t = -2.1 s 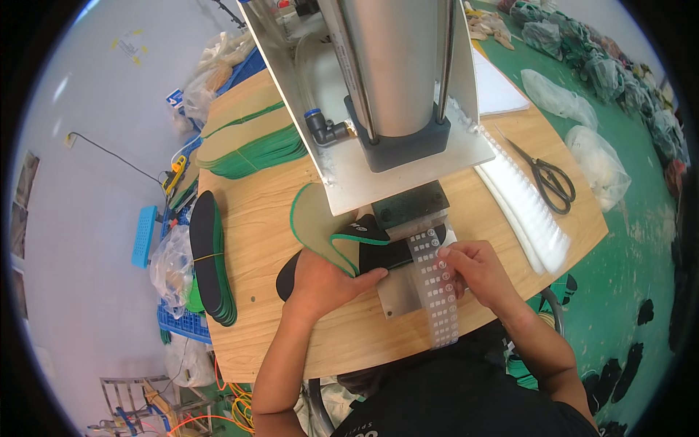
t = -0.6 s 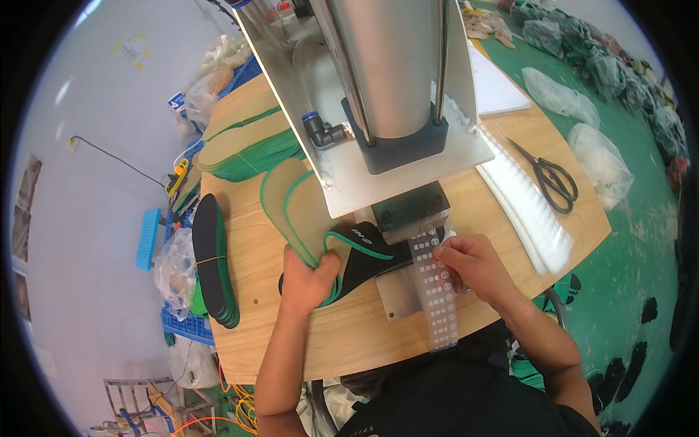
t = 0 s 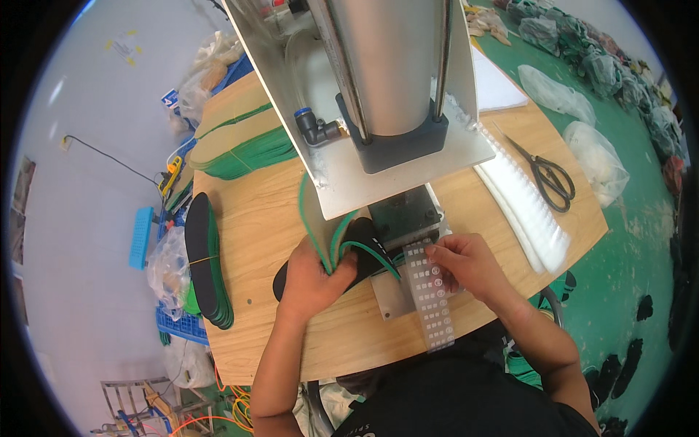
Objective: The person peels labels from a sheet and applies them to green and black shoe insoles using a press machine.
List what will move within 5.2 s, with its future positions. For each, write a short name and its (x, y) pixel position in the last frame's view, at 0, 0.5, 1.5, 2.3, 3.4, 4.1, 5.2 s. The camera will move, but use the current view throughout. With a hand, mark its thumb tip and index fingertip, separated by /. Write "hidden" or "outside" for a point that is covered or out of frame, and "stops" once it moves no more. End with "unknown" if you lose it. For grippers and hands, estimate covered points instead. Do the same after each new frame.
stack of black and green insoles: (341, 253) (345, 251) (327, 250) (344, 250) (323, 246) (360, 246) (342, 239)
clear label strip: (430, 293) (460, 274) (431, 291) (452, 278) (428, 287) (429, 287) (424, 293)
left hand: (355, 259)/(349, 224) (366, 267)/(354, 221) (327, 255)/(333, 222) (353, 265)/(352, 230) (320, 260)/(325, 230) (370, 277)/(349, 210) (355, 263)/(337, 225)
right hand: (429, 246)/(431, 264) (476, 222)/(468, 237) (427, 240)/(431, 261) (464, 236)/(458, 253) (427, 249)/(436, 269) (431, 254)/(435, 271) (427, 259)/(431, 271)

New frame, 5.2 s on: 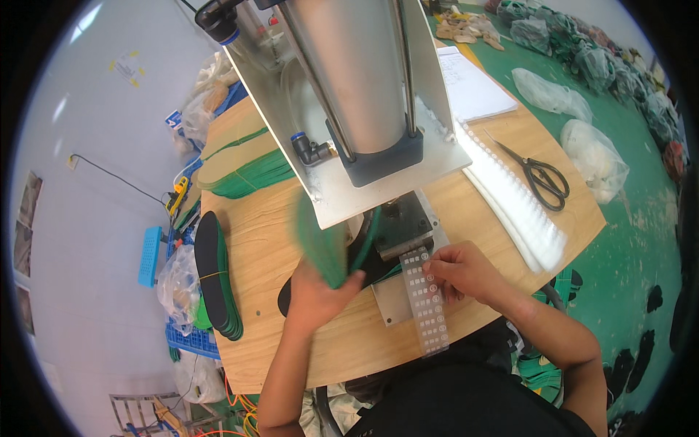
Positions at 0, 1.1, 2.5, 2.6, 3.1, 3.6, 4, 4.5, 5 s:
stack of black and green insoles: (344, 251) (365, 254) (335, 260) (334, 263) (322, 261) (329, 260) (319, 258) stops
left hand: (357, 273)/(339, 238) (374, 280)/(348, 226) (322, 277)/(320, 236) (320, 277)/(319, 240) (317, 274)/(313, 255) (344, 276)/(342, 259) (328, 266)/(325, 242) (314, 262)/(302, 237) (319, 263)/(306, 238)

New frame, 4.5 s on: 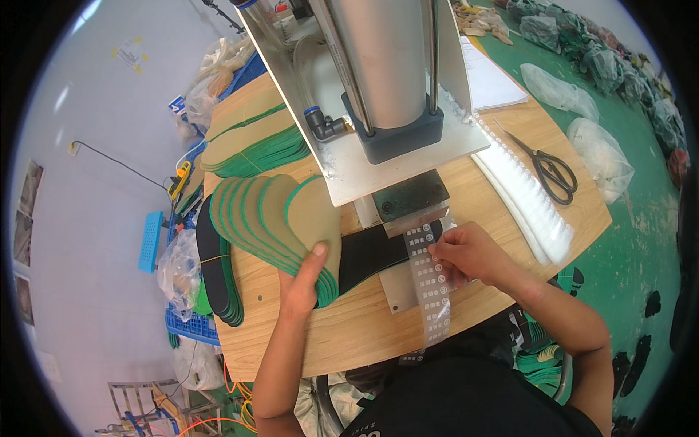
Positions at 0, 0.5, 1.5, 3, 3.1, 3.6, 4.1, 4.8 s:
stack of black and green insoles: (322, 240) (324, 240) (357, 244) (328, 241) (327, 242) (336, 242) (369, 244) (349, 249)
left hand: (320, 247)/(308, 221) (325, 247)/(312, 221) (372, 257)/(343, 214) (326, 253)/(322, 232) (327, 253)/(323, 232) (343, 258)/(335, 237) (377, 274)/(344, 210) (346, 264)/(336, 225)
right hand: (431, 246)/(440, 265) (433, 249)/(442, 266) (433, 250)/(440, 265) (435, 248)/(444, 265) (435, 248)/(443, 264) (435, 249)/(441, 265) (451, 247)/(453, 262) (448, 240)/(448, 256)

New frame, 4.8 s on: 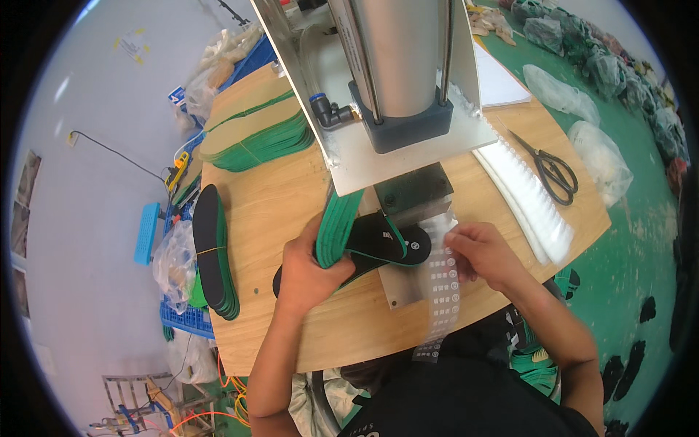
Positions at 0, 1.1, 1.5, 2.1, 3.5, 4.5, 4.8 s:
stack of black and green insoles: (347, 243) (323, 237) (328, 235) (346, 243) (360, 242) (308, 236) (311, 234)
clear label strip: (442, 284) (432, 282) (431, 287) (432, 297) (528, 220) (443, 282) (427, 298)
left hand: (344, 258)/(335, 218) (321, 245)/(315, 236) (326, 250)/(320, 232) (366, 272)/(356, 218) (361, 273)/(344, 218) (303, 247)/(292, 225) (313, 249)/(303, 224)
right hand: (448, 236)/(448, 252) (431, 241)/(440, 261) (431, 241)/(441, 261) (433, 253)/(438, 267) (565, 170)/(553, 171) (442, 235)/(445, 251) (430, 248)/(434, 261)

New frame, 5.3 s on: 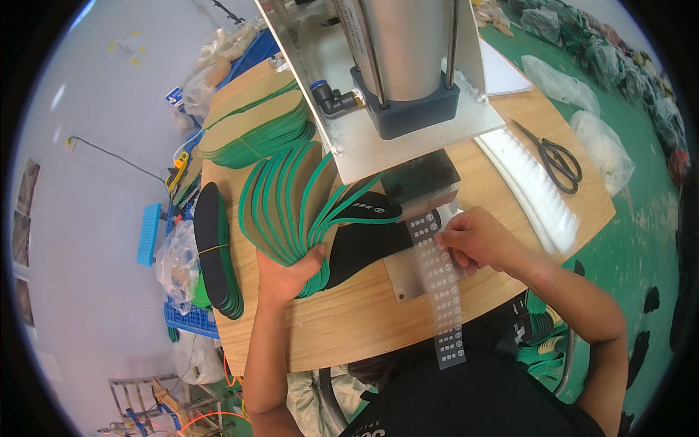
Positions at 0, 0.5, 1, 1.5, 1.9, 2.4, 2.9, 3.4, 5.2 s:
stack of black and green insoles: (321, 232) (323, 230) (325, 229) (324, 230) (322, 228) (324, 229) (327, 231) (328, 231) (327, 308)
clear label strip: (440, 286) (438, 287) (438, 286) (438, 286) (438, 287) (438, 287) (439, 287) (440, 285) (490, 204)
left hand: (320, 247)/(306, 220) (322, 251)/(312, 224) (322, 249)/(312, 227) (322, 251)/(310, 224) (320, 249)/(308, 223) (322, 251)/(312, 225) (327, 247)/(318, 227) (327, 245)/(319, 232) (330, 335)/(314, 287)
right hand: (438, 235)/(449, 253) (437, 237)/(448, 254) (435, 236)/(447, 253) (436, 239)/(448, 255) (437, 238)/(448, 255) (436, 238)/(449, 255) (436, 239)/(447, 255) (438, 238)/(448, 256) (352, 325)/(324, 281)

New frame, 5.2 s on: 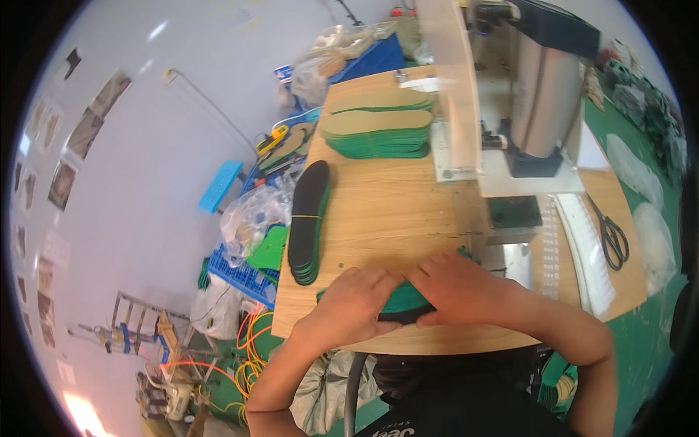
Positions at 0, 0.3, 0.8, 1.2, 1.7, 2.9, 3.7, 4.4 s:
stack of black and green insoles: (402, 299) (388, 309) (638, 210) (597, 173) (603, 180) stops
stack of black and green insoles: (309, 221) (309, 221) (306, 221) (323, 225) (344, 242) (358, 299) (431, 306) (439, 311)
yellow rubber band: (306, 216) (306, 216) (303, 219) (319, 228) (366, 298) (445, 294) (514, 283) (522, 292)
left hand: (391, 325)/(397, 278) (368, 334)/(362, 287) (290, 213)/(289, 227) (320, 224)/(302, 213) (333, 285)/(335, 250) (342, 341)/(328, 264) (383, 326)/(384, 278) (394, 328)/(382, 284)
right hand: (417, 320)/(411, 274) (406, 334)/(415, 302) (637, 251)/(652, 217) (599, 165)/(614, 158) (428, 310)/(419, 285) (419, 339)/(422, 279) (481, 325)/(489, 281) (488, 328)/(496, 282)

